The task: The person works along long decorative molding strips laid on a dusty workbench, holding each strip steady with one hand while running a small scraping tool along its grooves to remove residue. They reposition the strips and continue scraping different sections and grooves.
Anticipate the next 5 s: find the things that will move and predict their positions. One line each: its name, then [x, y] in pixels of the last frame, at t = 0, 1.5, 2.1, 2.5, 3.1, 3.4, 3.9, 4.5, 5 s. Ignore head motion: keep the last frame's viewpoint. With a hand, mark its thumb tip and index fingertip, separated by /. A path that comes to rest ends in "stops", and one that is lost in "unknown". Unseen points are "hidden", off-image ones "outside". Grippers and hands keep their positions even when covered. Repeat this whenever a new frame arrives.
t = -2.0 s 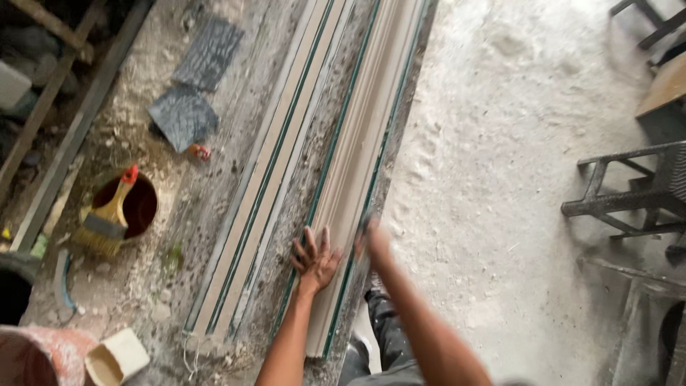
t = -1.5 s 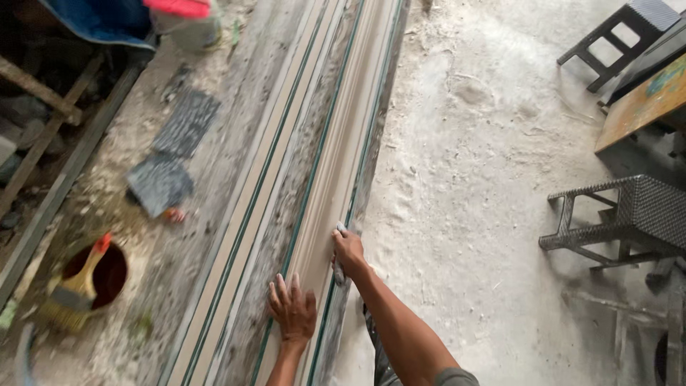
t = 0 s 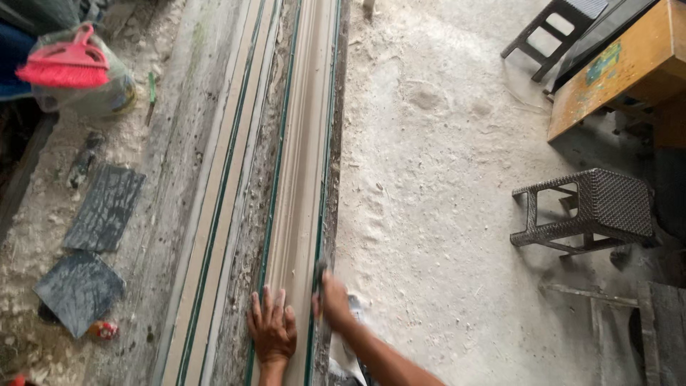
putty knife with dark blade and plaster-caked yellow handle: [319, 285] [323, 190] [316, 258] [329, 176] [330, 182] [324, 256] [335, 126] [329, 136] [324, 193]
left hand: [288, 309]/[281, 290] [298, 230]/[284, 219] [295, 227]/[285, 212] [305, 252]/[290, 236] [311, 245]/[292, 231] [310, 235]/[293, 222] [311, 171]/[294, 162] [312, 176]/[295, 170] [311, 165]/[297, 161]
right hand: [330, 273]/[319, 289] [313, 162]/[312, 172] [309, 235]/[308, 234] [319, 152]/[318, 161] [333, 159]/[321, 168] [330, 228]/[322, 239] [333, 101]/[324, 111] [326, 114]/[323, 125] [317, 174]/[319, 182]

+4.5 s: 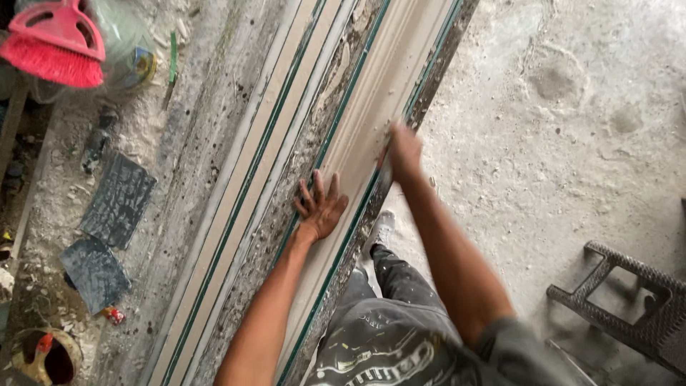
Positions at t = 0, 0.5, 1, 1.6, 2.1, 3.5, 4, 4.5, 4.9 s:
putty knife with dark blade and plaster-caked yellow handle: [390, 153] [356, 225] [368, 196] [438, 34] [411, 109] [453, 19] [410, 103] [430, 51] [440, 46]
left hand: [350, 199]/[336, 174] [352, 192]/[341, 167] [356, 188]/[341, 165] [376, 130]/[361, 113] [377, 133]/[364, 113] [392, 94]/[374, 74] [394, 75]/[385, 55] stops
right hand: [397, 123]/[388, 135] [355, 203]/[357, 205] [369, 171]/[363, 171] outside/[434, 7] [418, 58]/[420, 58] outside [412, 75]/[418, 72] [441, 22]/[428, 44] [459, 5]/[441, 24]

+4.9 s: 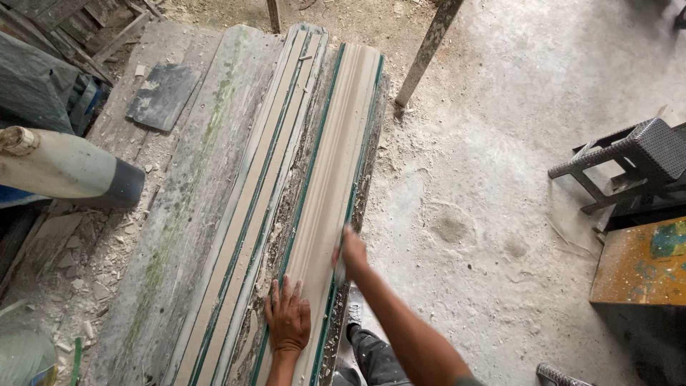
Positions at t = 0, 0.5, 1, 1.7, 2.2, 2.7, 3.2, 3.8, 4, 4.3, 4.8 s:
putty knife with dark blade and plaster-caked yellow handle: [342, 261] [331, 344] [354, 205] [352, 208] [341, 240] [358, 182] [362, 163] [354, 179] [355, 167] [369, 118] [370, 129]
left hand: [304, 301]/[298, 281] [308, 301]/[299, 279] [330, 244]/[324, 228] [327, 223]/[321, 207] [327, 220]/[322, 204] [329, 216]/[326, 204] [330, 218]/[325, 209] [338, 163]/[330, 155] [336, 163]/[331, 155] [337, 163]/[333, 157] [339, 162]/[337, 156]
right hand: [348, 230]/[339, 243] [341, 315]/[330, 323] [363, 181]/[350, 189] [352, 177]/[349, 185] [341, 218]/[347, 212] [355, 157]/[352, 171] [354, 142]/[354, 148] [354, 152]/[354, 157] [348, 140]/[354, 136] [362, 96]/[361, 106] [367, 112]/[366, 117]

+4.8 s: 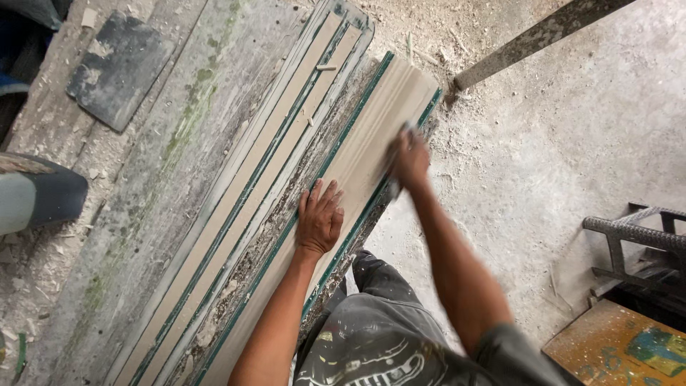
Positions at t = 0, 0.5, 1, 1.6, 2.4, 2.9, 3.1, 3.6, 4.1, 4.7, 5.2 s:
putty knife with dark blade and plaster-caked yellow handle: [399, 161] [381, 205] [357, 243] [384, 197] [319, 156] [332, 90] [283, 181] [271, 176] [190, 295] [162, 326] [151, 354]
left hand: [340, 211]/[342, 193] [343, 209]/[344, 191] [345, 208]/[345, 190] [338, 210]/[339, 194] [317, 233]/[283, 233] [329, 229]/[283, 233] [327, 229]/[280, 233] [318, 225]/[275, 231] [238, 314]/[211, 327] [232, 326]/[208, 326] outside
right hand: [402, 141]/[401, 140] [392, 170]/[383, 183] [379, 219]/[363, 226] [410, 157]/[393, 165] [331, 154]/[312, 146] [343, 83]/[322, 104] [298, 167]/[289, 161] [281, 178]/[270, 165] [200, 287]/[196, 278] [178, 320]/[162, 312] [166, 352]/[152, 337]

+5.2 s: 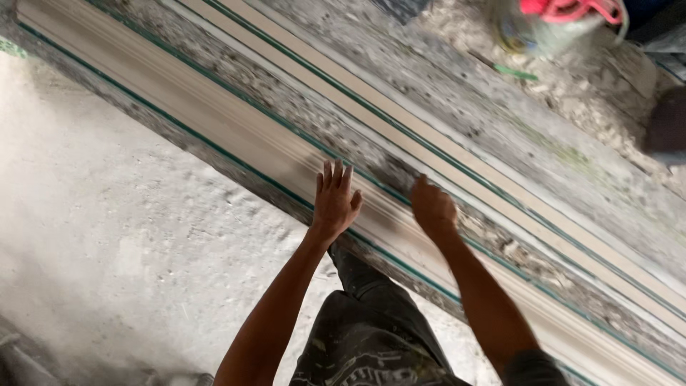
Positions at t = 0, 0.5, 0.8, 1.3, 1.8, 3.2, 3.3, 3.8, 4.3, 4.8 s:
putty knife with dark blade and plaster-caked yellow handle: [411, 175] [333, 128] [291, 94] [295, 88] [217, 45] [155, 41] [153, 37] [132, 65] [111, 51] [133, 81]
left hand: [361, 191]/[349, 165] [291, 158]/[276, 130] [252, 122]/[240, 93] [197, 103]/[184, 67] [153, 23]/outside outside outside [96, 6]/outside [94, 59]/[101, 60] [95, 71]/[95, 77]
right hand: [418, 194]/[427, 177] [341, 147]/[348, 125] [293, 111]/[307, 100] [293, 98]/[309, 93] [224, 61]/[235, 61] [150, 52]/[163, 43] [149, 53]/[161, 39] [129, 78]/[148, 73] [112, 71]/[121, 60] [129, 88]/[146, 90]

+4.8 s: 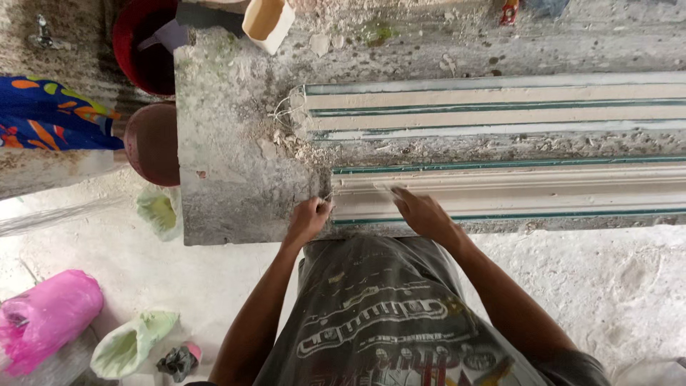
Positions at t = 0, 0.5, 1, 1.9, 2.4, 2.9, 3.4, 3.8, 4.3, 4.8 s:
putty knife with dark blade and plaster-caked yellow handle: [392, 194] [352, 225] [351, 172] [322, 142] [363, 140] [526, 9] outside outside stops
small brush with red-tipped wooden handle: [508, 11] [508, 11] [508, 11] [508, 11] [508, 11] [522, 5] [475, 5] [423, 76] [367, 121] [318, 151]
left hand: [331, 204]/[324, 207] [322, 197]/[318, 201] [296, 132]/[273, 118] [326, 114]/[316, 125] [337, 112]/[317, 103] [480, 44]/[459, 25] [427, 72]/[414, 70] [401, 135]/[388, 133] [284, 136]/[251, 133] [317, 143]/[307, 156]
right hand: [394, 202]/[391, 193] [357, 234]/[357, 225] [355, 182]/[354, 163] [330, 166]/[324, 141] [369, 160]/[370, 143] [491, 46]/[508, 21] [467, 11]/outside [431, 26]/[445, 10] [356, 141]/[357, 126] [323, 173]/[327, 153]

